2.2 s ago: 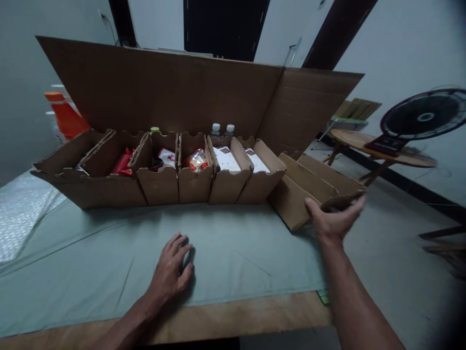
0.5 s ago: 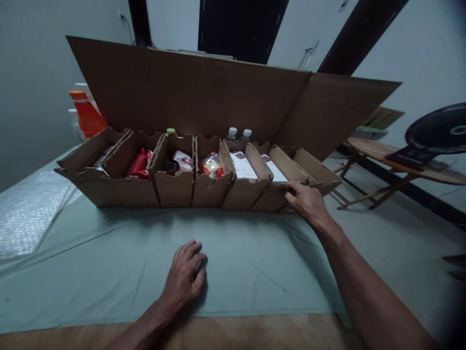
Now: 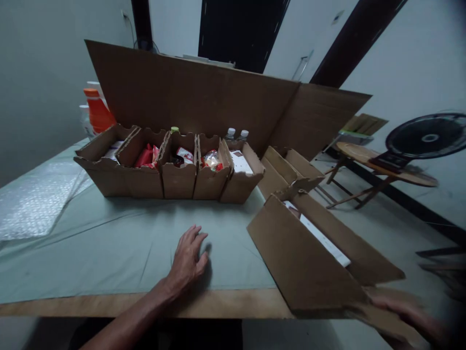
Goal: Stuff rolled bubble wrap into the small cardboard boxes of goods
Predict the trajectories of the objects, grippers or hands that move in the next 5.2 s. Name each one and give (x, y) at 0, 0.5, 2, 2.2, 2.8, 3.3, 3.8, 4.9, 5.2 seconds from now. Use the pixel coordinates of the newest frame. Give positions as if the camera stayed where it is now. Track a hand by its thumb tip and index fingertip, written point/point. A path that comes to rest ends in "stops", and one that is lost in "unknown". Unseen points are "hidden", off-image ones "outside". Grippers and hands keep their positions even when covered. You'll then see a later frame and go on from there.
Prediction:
small cardboard box with white package: (289, 207) (319, 266) (240, 194) stops
bubble wrap strip: (40, 199) (40, 199) (40, 199) (45, 192) (124, 221) (189, 252) (184, 255) (189, 255) (196, 224)
left hand: (201, 252)/(208, 234) (260, 274)/(257, 232) (60, 238)/(71, 223) (26, 229)/(41, 221) (142, 241)/(144, 235) (178, 269)/(189, 252) (143, 259)/(148, 235) (139, 242)/(145, 239) (127, 228)/(132, 231)

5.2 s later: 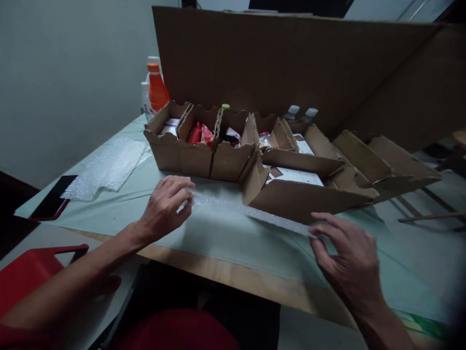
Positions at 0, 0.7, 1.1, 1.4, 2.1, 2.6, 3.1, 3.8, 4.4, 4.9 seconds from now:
bubble wrap strip: (248, 211) (227, 232) (235, 233) (231, 239) (210, 251) (217, 226) (210, 227) (206, 234) (208, 234) (209, 246)
left hand: (188, 203)/(192, 206) (217, 244)/(220, 222) (184, 225)/(189, 210) (177, 223)/(180, 220) (173, 254)/(202, 242) (204, 244)/(204, 217) (196, 260)/(204, 246) (193, 251)/(203, 243) (199, 239)/(205, 228) (209, 245)/(211, 236)
right hand: (306, 233)/(299, 230) (230, 244)/(222, 230) (288, 239)/(289, 231) (276, 244)/(276, 241) (221, 287)/(216, 282) (240, 275)/(240, 255) (220, 256)/(212, 255) (219, 258)/(214, 249) (220, 255)/(215, 243) (220, 243)/(216, 236)

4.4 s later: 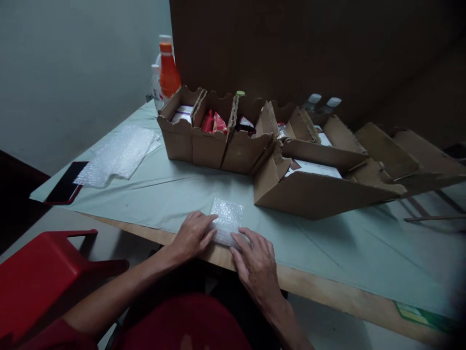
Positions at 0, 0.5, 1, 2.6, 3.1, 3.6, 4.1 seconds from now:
small cardboard box with white package: (319, 181) (319, 181) (319, 181) (330, 183) (330, 185) (313, 190) (357, 177)
bubble wrap strip: (226, 224) (227, 235) (279, 256) (354, 178) hidden hidden hidden
left hand: (213, 228)/(218, 218) (226, 235)/(226, 226) (265, 241)/(275, 207) (294, 179)/(300, 180) (290, 183)/(301, 164) (284, 199)/(280, 174) (309, 190)/(300, 156)
right hand: (235, 245)/(229, 234) (236, 233)/(231, 226) (283, 251)/(282, 252) (356, 178)/(359, 180) (409, 176)/(415, 180) (332, 210)/(333, 205) (395, 213)/(393, 212)

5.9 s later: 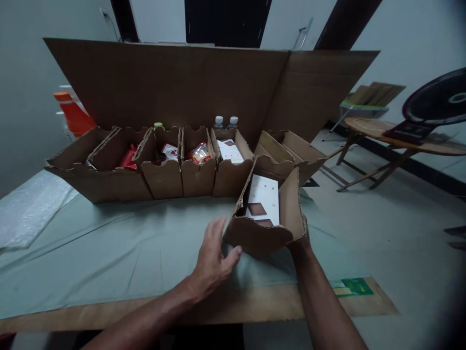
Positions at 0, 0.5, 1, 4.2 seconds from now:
small cardboard box with white package: (267, 208) (287, 199) (271, 172) hidden
left hand: (235, 248)/(228, 218) (263, 239)/(254, 215) (243, 230)/(242, 214) (51, 231)/(54, 237)

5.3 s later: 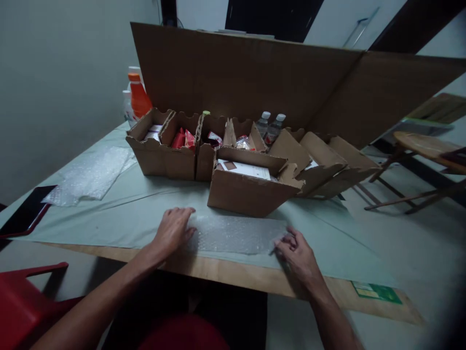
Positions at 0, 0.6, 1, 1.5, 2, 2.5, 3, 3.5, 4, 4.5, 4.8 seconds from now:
small cardboard box with white package: (251, 184) (251, 184) (252, 184) (243, 179) stops
bubble wrap strip: (234, 235) (224, 228) (227, 223) (227, 223) (223, 231) (231, 236) (231, 236) (226, 239) (202, 240) (187, 235) (178, 217)
left hand: (189, 226)/(193, 216) (198, 236)/(207, 231) (217, 202)/(212, 179) (200, 223)/(204, 202) (187, 243)/(194, 227) (196, 215)/(200, 199) (204, 209)/(206, 186) (181, 226)/(184, 221) (164, 194)/(172, 194) (174, 232)/(189, 218) (173, 254)/(182, 238)
right hand: (279, 239)/(286, 228) (261, 243)/(259, 233) (266, 202)/(267, 203) (252, 231)/(251, 218) (259, 248)/(257, 236) (273, 220)/(273, 212) (263, 220)/(265, 210) (268, 234)/(268, 232) unknown

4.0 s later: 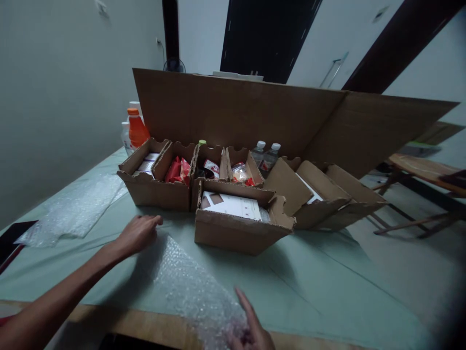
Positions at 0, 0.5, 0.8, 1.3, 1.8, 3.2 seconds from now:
bubble wrap strip: (193, 290) (174, 287) (164, 263) (161, 254) (164, 262) (162, 272)
left hand: (152, 230)/(161, 228) (158, 284)/(177, 264) (154, 318)/(167, 291) (150, 289)/(149, 257) (148, 287)/(152, 268) (146, 278)/(149, 270)

